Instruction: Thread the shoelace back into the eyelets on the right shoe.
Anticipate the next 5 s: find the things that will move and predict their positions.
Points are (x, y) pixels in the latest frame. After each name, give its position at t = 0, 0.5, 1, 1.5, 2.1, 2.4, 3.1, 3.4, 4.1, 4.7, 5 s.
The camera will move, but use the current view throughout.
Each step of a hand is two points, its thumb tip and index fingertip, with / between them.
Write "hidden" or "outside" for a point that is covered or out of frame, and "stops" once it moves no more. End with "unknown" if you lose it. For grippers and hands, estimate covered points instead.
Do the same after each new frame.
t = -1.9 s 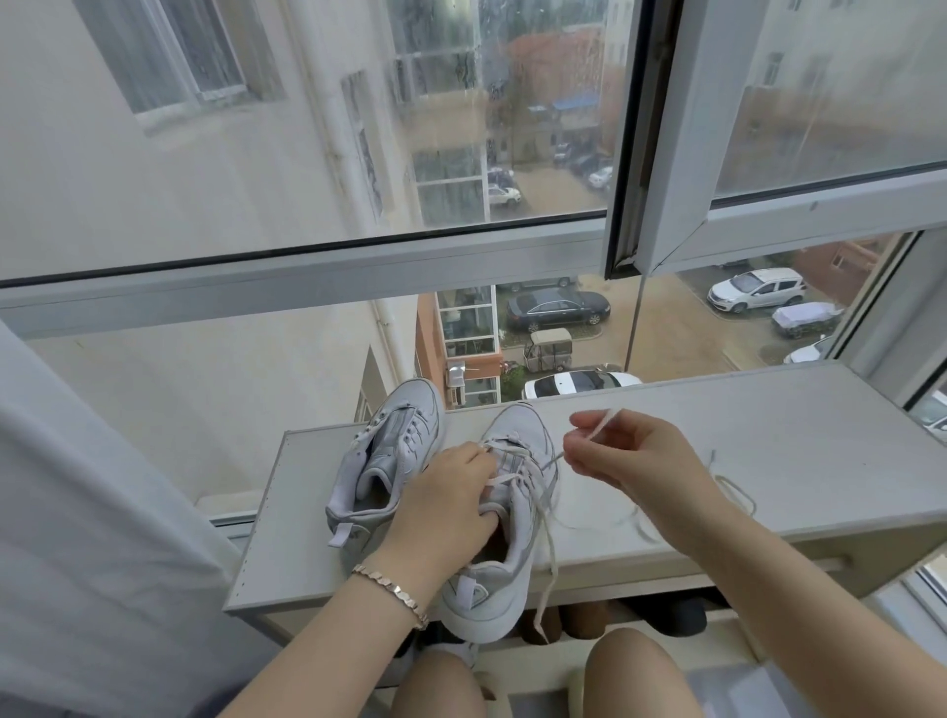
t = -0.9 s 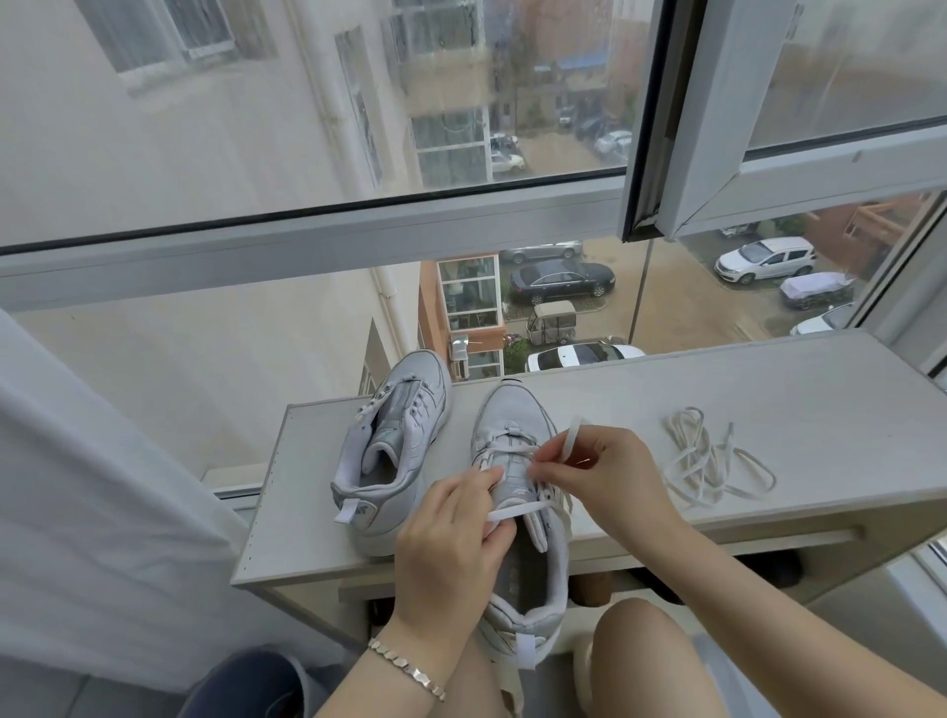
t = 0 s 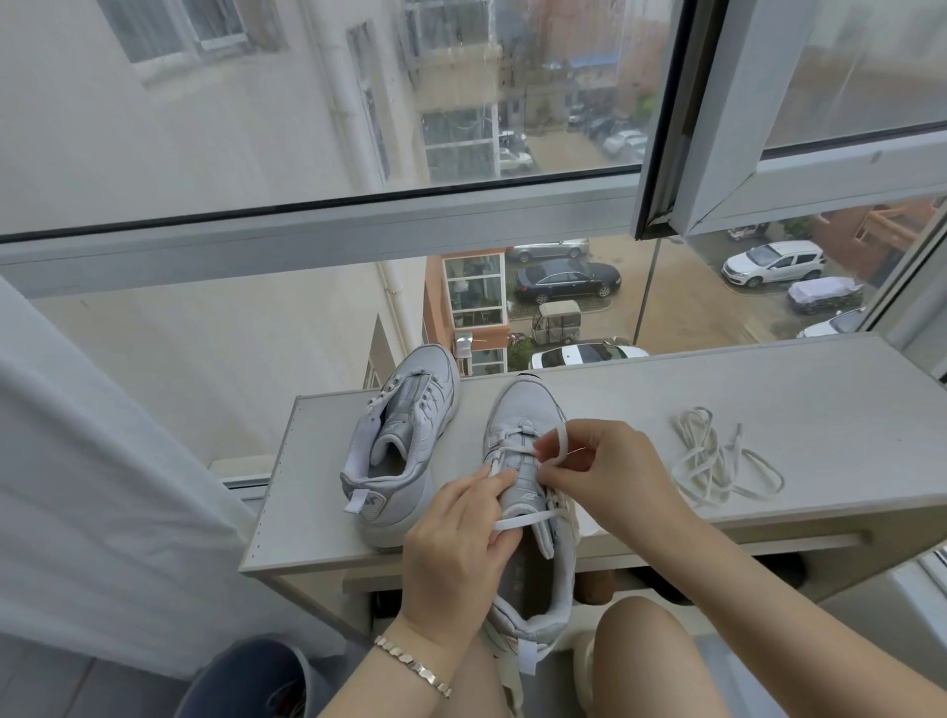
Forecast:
white shoelace: (539, 465) (541, 496) (553, 499) (550, 444) (521, 437) (520, 454) (520, 338) (570, 378) (521, 443) (501, 434) (503, 434)
left hand: (512, 501)/(511, 474) (528, 504)/(520, 478) (540, 500)/(529, 485) (504, 477)/(505, 466) (512, 487)/(514, 473) (513, 468)/(502, 471) (477, 358)/(468, 369) (545, 386)/(534, 371) (496, 379)/(515, 394) (475, 420)/(469, 426) (497, 447)/(488, 437)
right hand: (539, 467)/(532, 456) (514, 459)/(511, 456) (534, 466)/(550, 475) (574, 401)/(591, 424) (493, 327)/(488, 347) (510, 428)/(508, 393) (618, 336)/(604, 360) (585, 310)/(564, 318) (534, 377)/(542, 372) (521, 485)/(529, 453) (523, 478)/(523, 454)

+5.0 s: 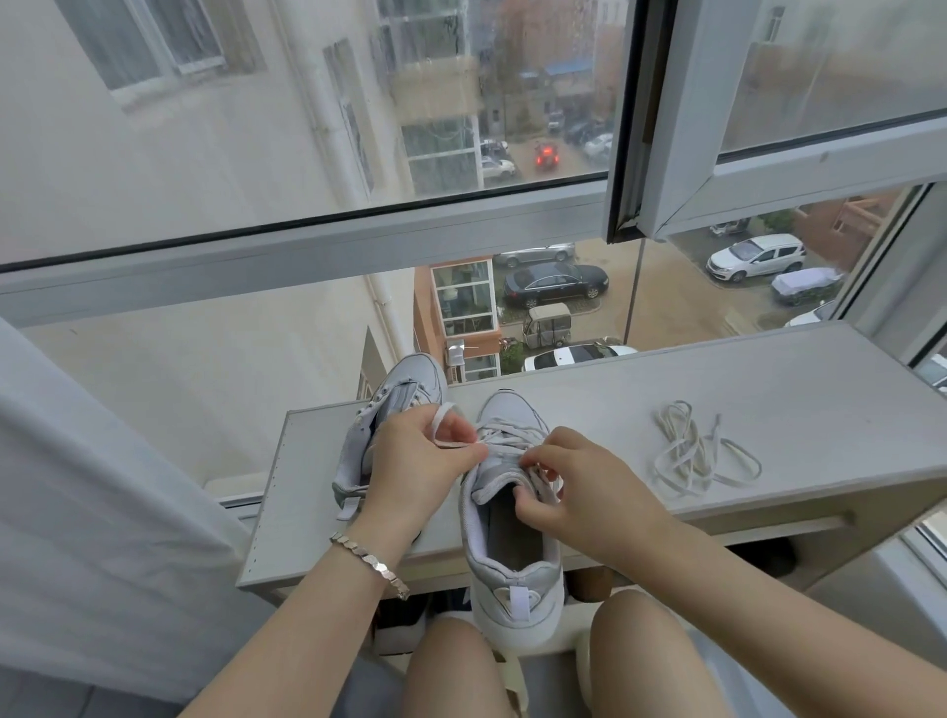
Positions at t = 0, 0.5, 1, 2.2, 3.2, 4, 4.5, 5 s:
white sneaker: (509, 512) (515, 512) (528, 513) (529, 520) (531, 518) (511, 527) (519, 521) (518, 510)
white shoelace: (488, 437) (497, 437) (503, 437) (512, 444) (515, 441) (493, 447) (522, 437) (542, 452)
left hand: (484, 449)/(473, 440) (502, 449)/(501, 458) (504, 455)/(512, 461) (515, 457)/(518, 452) (523, 449)/(505, 476) (506, 475)/(510, 476) (504, 455)/(504, 422) (496, 455)/(502, 429)
right hand: (509, 478)/(509, 455) (521, 486)/(536, 475) (545, 493)/(532, 487) (547, 490)/(530, 473) (553, 491)/(532, 479) (514, 455)/(508, 460) (574, 384)/(576, 391) (576, 444)/(569, 447)

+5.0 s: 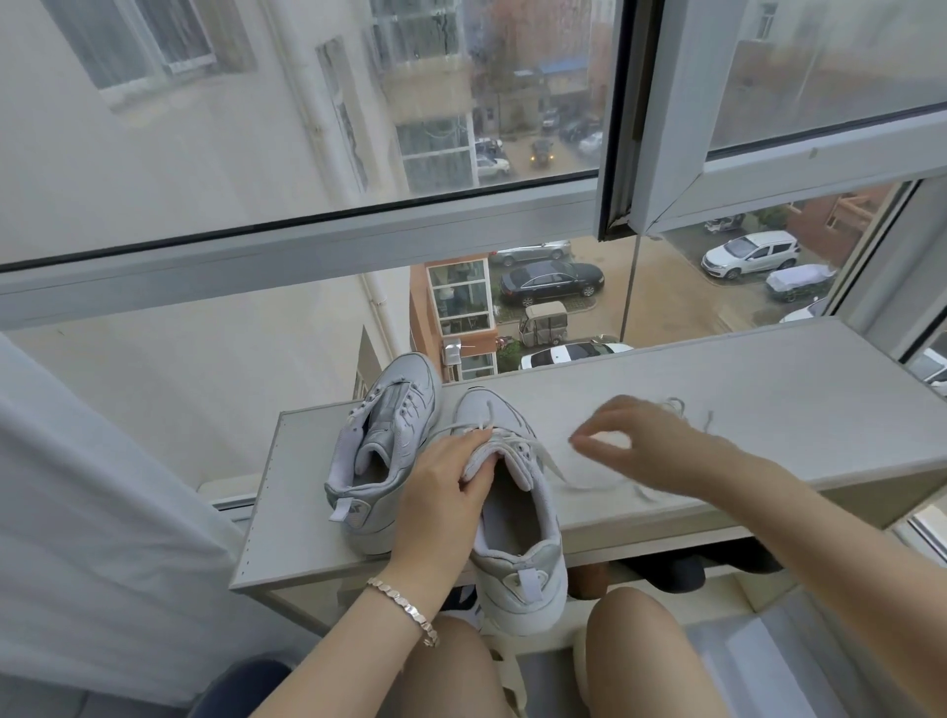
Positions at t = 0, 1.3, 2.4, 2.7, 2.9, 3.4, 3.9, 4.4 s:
white shoelace: (536, 449) (572, 376) (550, 439) (548, 440) (553, 440) (538, 454) stops
left hand: (490, 452)/(495, 426) (604, 446)/(599, 414) (556, 408)/(566, 405) (562, 410)/(572, 409) (541, 409)/(528, 402) (550, 513)/(529, 481) (550, 517)/(528, 494) (553, 522)/(528, 498)
right hand: (569, 440)/(563, 444) (628, 314)/(624, 328) (546, 461)/(562, 449) (540, 454)/(557, 475) (571, 425)/(571, 441) (560, 458)/(559, 457) (543, 463)/(548, 458) (538, 473)/(540, 468)

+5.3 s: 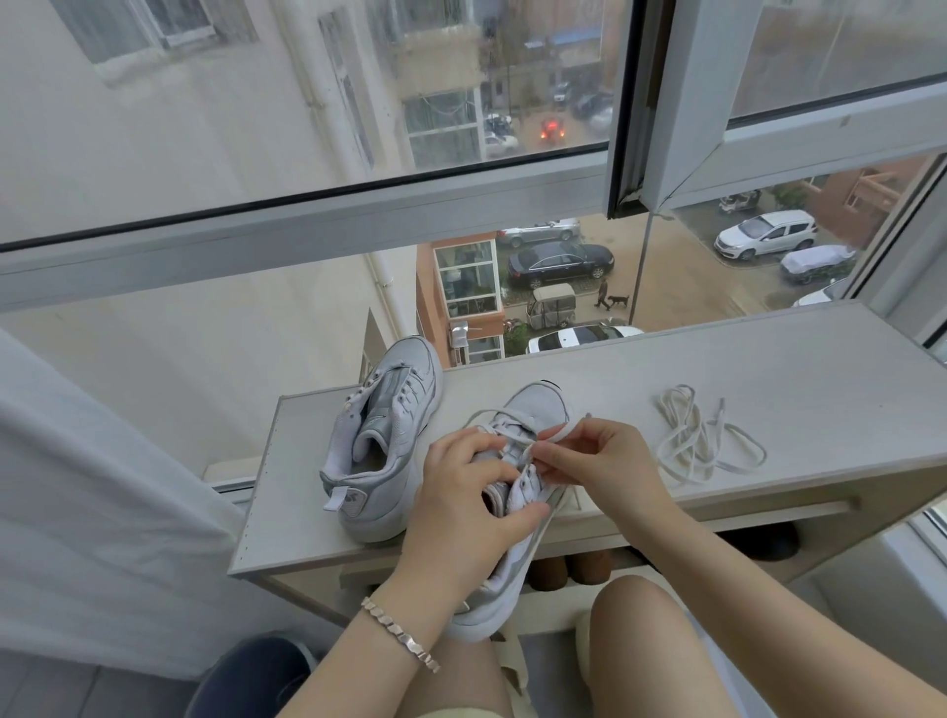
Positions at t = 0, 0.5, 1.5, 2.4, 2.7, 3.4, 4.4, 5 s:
white sneaker: (513, 500) (516, 502) (515, 501) (510, 501) (509, 502) (503, 471) (510, 468) (505, 478)
white shoelace: (530, 441) (533, 442) (532, 442) (521, 440) (516, 441) (545, 415) (560, 439) (505, 417)
left hand: (548, 504)/(530, 480) (548, 513)/(530, 488) (553, 517)/(533, 496) (554, 503)/(534, 476) (556, 512)/(539, 482) (522, 435)/(503, 429) (537, 446)/(522, 432) (469, 400)/(486, 394)
right hand: (532, 449)/(534, 445) (540, 461)/(540, 457) (533, 472)/(540, 465) (531, 488)/(510, 471) (525, 482)/(514, 477) (685, 331)/(678, 343) (617, 385)/(641, 441) (510, 457)/(532, 435)

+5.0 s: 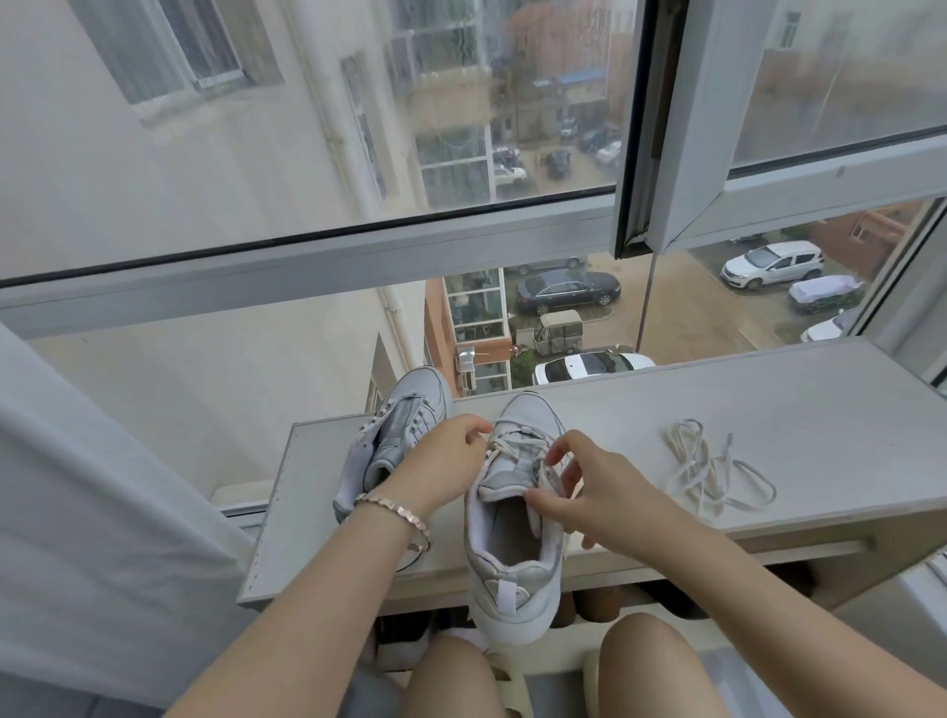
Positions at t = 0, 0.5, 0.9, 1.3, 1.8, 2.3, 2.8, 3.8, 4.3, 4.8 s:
white sneaker: (516, 511) (562, 499) (562, 500) (558, 513) (558, 513) (563, 504) (561, 515) (558, 521) stops
white shoelace: (515, 449) (518, 445) (500, 418) (475, 427) (508, 440) (508, 445) (509, 458) (512, 468) (519, 464) (502, 474)
left hand: (481, 431)/(496, 425) (494, 466)/(500, 482) (436, 353)/(440, 389) (460, 370)/(467, 379) (482, 394)/(499, 396) (494, 431)/(502, 435) (512, 462)/(511, 458) (517, 492)/(521, 486) (521, 480)/(522, 483) (502, 495)/(523, 491)
right hand: (520, 489)/(542, 467) (584, 455)/(576, 432) (585, 456)/(577, 432) (493, 464)/(492, 471) (521, 450)/(522, 474) (540, 466)/(528, 426) (580, 504)/(552, 492) (573, 506)/(552, 496) stops

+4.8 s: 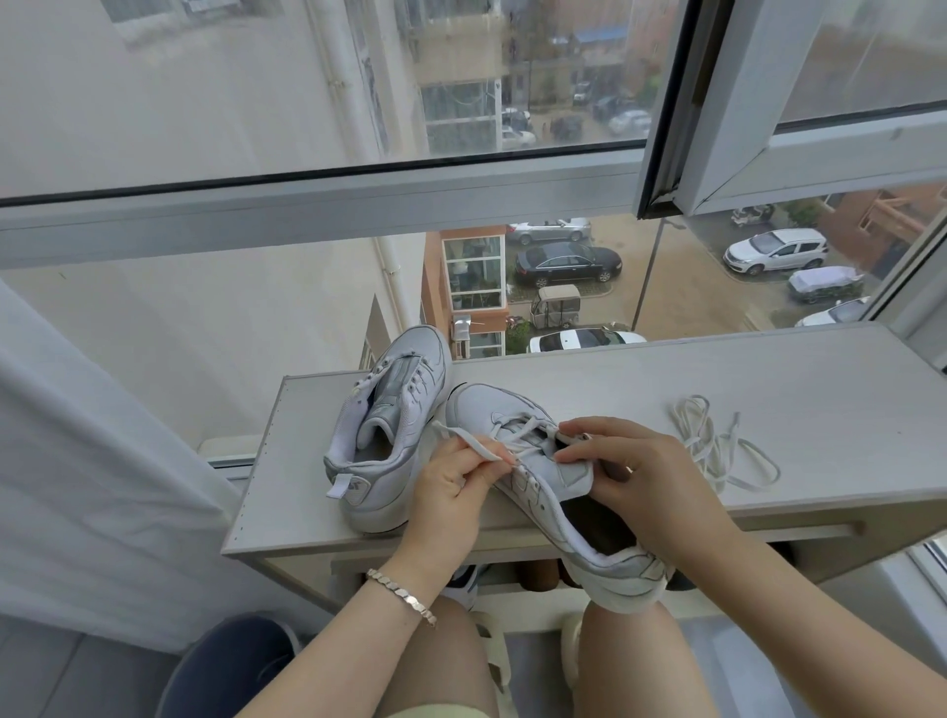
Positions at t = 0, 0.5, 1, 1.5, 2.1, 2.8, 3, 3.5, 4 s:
white sneaker: (558, 493) (559, 492) (558, 497) (558, 495) (560, 490) (567, 498) (565, 485) (558, 469) (544, 486)
white shoelace: (503, 440) (520, 431) (511, 443) (524, 435) (529, 432) (541, 419) (554, 428) (583, 423) (557, 433)
left hand: (501, 461)/(524, 458) (519, 445)/(533, 439) (518, 470)/(532, 464) (527, 473)/(536, 445) (521, 446)/(533, 453) (550, 390)/(555, 363) (563, 451)/(513, 381) (516, 442)/(522, 384) (518, 453)/(522, 411)
right hand: (571, 471)/(550, 460) (577, 469)/(548, 461) (565, 470)/(546, 458) (570, 466)/(549, 453) (574, 460)/(549, 448) (521, 413)/(520, 441) (600, 341)/(565, 369) (651, 370)/(697, 419) (552, 438)/(557, 430)

